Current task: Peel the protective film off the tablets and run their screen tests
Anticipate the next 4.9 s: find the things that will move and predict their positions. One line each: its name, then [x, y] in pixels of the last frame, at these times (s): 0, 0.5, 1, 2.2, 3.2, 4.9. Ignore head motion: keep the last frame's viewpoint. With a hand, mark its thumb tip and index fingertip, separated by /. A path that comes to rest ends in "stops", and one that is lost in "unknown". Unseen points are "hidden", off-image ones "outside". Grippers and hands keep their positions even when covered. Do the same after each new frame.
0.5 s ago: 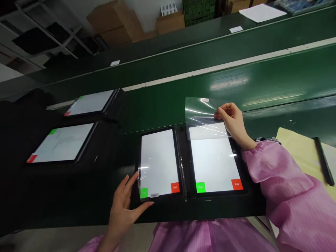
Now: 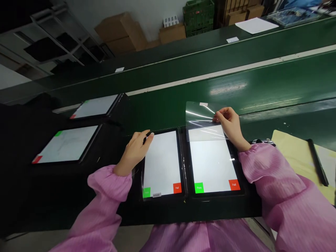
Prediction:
clear protective film with label: [205, 122] [205, 123] [207, 121] [210, 159] stops
clear protective film with label: [162, 164] [162, 164] [162, 164] [124, 136] hidden [155, 168]
left hand: [153, 136]/[151, 134] [172, 131]/[174, 131] [160, 184]/[158, 173] [100, 140]/[99, 144] unknown
right hand: [215, 112]/[220, 113] [214, 111]/[219, 114] [211, 112]/[219, 114] [176, 150]/[179, 142] unknown

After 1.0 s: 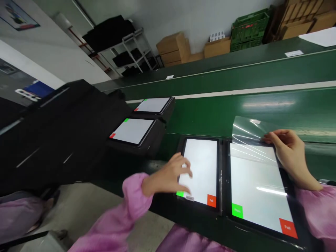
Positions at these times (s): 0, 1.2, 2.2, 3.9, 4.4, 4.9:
clear protective film with label: [253, 139] [254, 183] stops
clear protective film with label: [200, 172] [182, 136] hidden [192, 169] [203, 129] [199, 133]
left hand: [191, 187]/[191, 176] [163, 133]/[160, 136] unknown
right hand: [264, 131]/[273, 134] [222, 161]/[222, 153] unknown

